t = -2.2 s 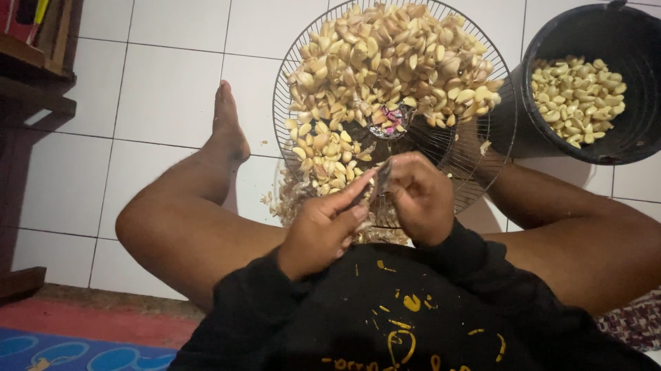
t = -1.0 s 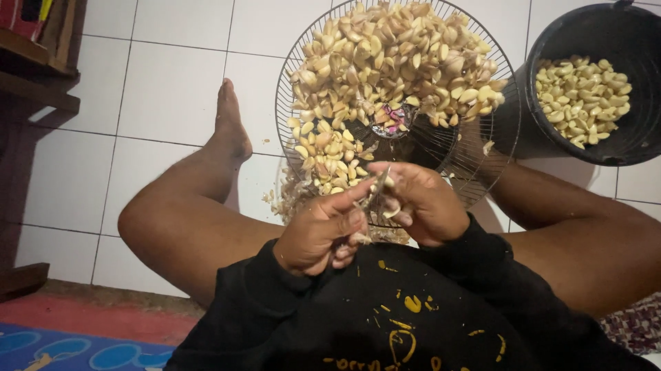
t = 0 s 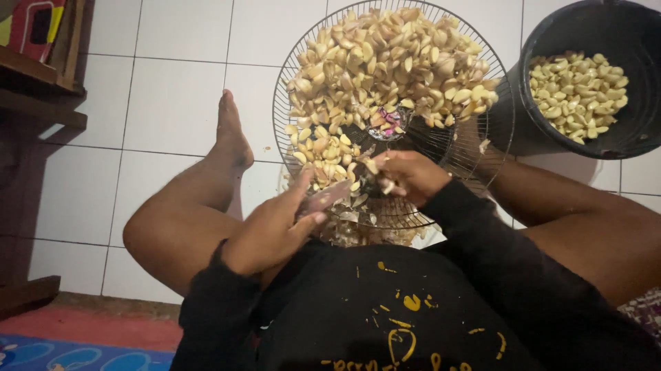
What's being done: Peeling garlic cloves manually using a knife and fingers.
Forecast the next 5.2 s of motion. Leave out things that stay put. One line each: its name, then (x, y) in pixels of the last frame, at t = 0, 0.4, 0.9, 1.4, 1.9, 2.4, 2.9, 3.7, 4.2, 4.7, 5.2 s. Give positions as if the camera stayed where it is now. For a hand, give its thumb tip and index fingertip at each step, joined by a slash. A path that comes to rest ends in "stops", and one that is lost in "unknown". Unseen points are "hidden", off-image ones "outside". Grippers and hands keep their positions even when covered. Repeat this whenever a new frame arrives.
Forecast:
small kitchen knife: (318, 201) (373, 193) (317, 164) (305, 155) (300, 161) (290, 160) (313, 170) (334, 170) (342, 172) (367, 180) (321, 239)
pinkish garlic clove: (371, 165) (384, 180) hidden hidden hidden hidden hidden hidden hidden hidden hidden
handful of peeled garlic cloves: (388, 187) (397, 210) (603, 79) hidden hidden hidden hidden hidden hidden hidden hidden
pale garlic clove: hidden hidden hidden hidden hidden hidden (354, 162) (361, 188) (368, 173) (375, 184) hidden
left hand: (319, 221)/(311, 168) (358, 208)/(367, 176) (316, 192)/(319, 144) (311, 185)/(304, 141) (307, 183)/(301, 144) (303, 177)/(295, 137) (313, 181)/(307, 141) (349, 189)/(348, 184) (353, 189)/(335, 146) (352, 197)/(359, 169) (320, 254)/(314, 223)
right hand: (378, 166)/(370, 165) (390, 177)/(375, 184) (636, 64)/(616, 56) (436, 116)/(430, 95) (358, 178)/(354, 161) (323, 143)/(320, 134) (358, 171)/(360, 158) (368, 188)/(360, 181) (373, 175)/(367, 165) (377, 179)/(372, 168) (389, 136)/(384, 131)

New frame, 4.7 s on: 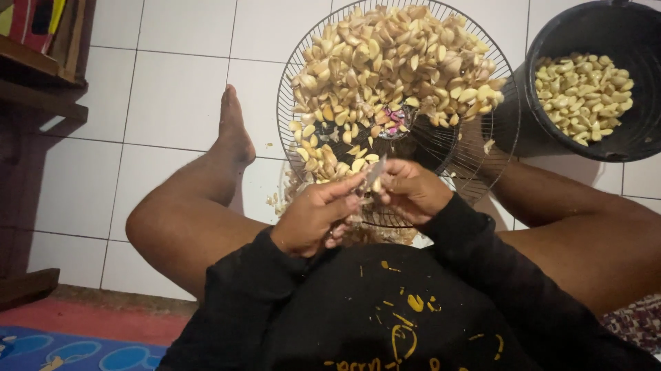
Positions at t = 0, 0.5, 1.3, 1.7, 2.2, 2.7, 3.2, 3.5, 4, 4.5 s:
small kitchen knife: (369, 180) (322, 239) (321, 178) (358, 202) (359, 190) (361, 212) (353, 190) (365, 194) (347, 190) (365, 212)
plump garlic clove: hidden hidden hidden (370, 177) (372, 188) (372, 185) (370, 190) (397, 189) (390, 181) (377, 185)
left hand: (354, 198)/(361, 169) (321, 254)/(315, 223) (317, 197)/(309, 152) (354, 222)/(353, 165) (350, 208)/(362, 175) (362, 225)/(349, 159) (351, 209)/(355, 171) (354, 228)/(358, 175) (340, 209)/(349, 167) (361, 231)/(355, 158)
right hand: (379, 179)/(374, 169) (391, 136)/(386, 131) (354, 145)/(353, 141) (377, 171)/(361, 170) (374, 179)/(366, 176) (380, 191)/(368, 171) (380, 192)/(372, 175) (378, 198)/(382, 183) (377, 188)/(379, 167) (381, 191)/(373, 168)

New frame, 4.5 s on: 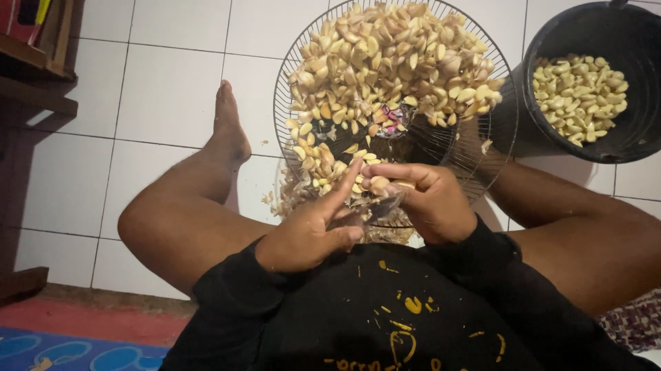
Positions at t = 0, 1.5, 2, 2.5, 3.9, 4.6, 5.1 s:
small kitchen knife: (367, 211) (376, 209) (367, 193) (362, 205) (320, 204) (314, 189) (334, 174)
left hand: (363, 230)/(356, 156) (362, 233)/(373, 192) (353, 214)/(363, 175) (344, 227)/(349, 177) (313, 234)/(306, 171) (322, 214)/(302, 203) (336, 202)/(331, 187)
right hand: (383, 190)/(375, 166) (389, 190)/(383, 184) (393, 181)/(379, 180) (400, 177)/(390, 177) (348, 207)/(352, 199) (348, 195)/(339, 185) (342, 212)/(343, 194)

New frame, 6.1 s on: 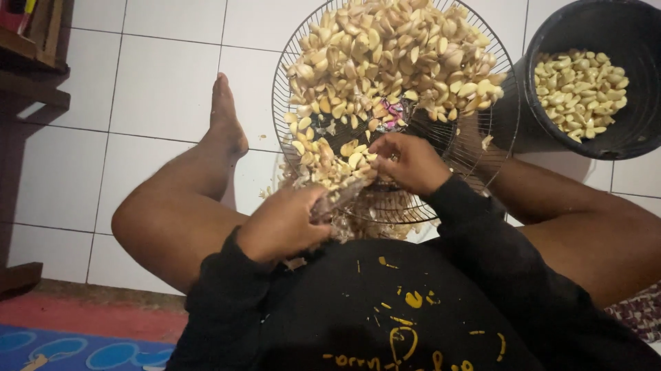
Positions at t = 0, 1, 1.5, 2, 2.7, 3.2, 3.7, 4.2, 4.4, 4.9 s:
small kitchen knife: (337, 198) (369, 187) (357, 174) (344, 186) (365, 193) (374, 197) (364, 188) (359, 192) (365, 190) (376, 216)
plump garlic clove: (372, 158) (373, 166) (371, 174) (375, 169) (373, 167) (378, 178) (375, 185) (385, 181) stops
left hand: (327, 231)/(323, 212) (357, 209)/(367, 162) (348, 196)/(356, 164) (346, 196)/(338, 143) (357, 215)/(354, 156) (358, 223)/(374, 184) (348, 209)/(362, 174) (348, 211)/(363, 174) (348, 213)/(367, 175) (363, 228)/(350, 157)
right hand: (375, 168)/(368, 152) (372, 171)/(375, 165) (373, 164)/(366, 162) (382, 173)/(374, 165) (385, 179)/(378, 161) (384, 181)/(376, 164) (383, 178)/(371, 165) (387, 186)/(369, 166) (384, 182)/(369, 166) (394, 176)/(379, 170)

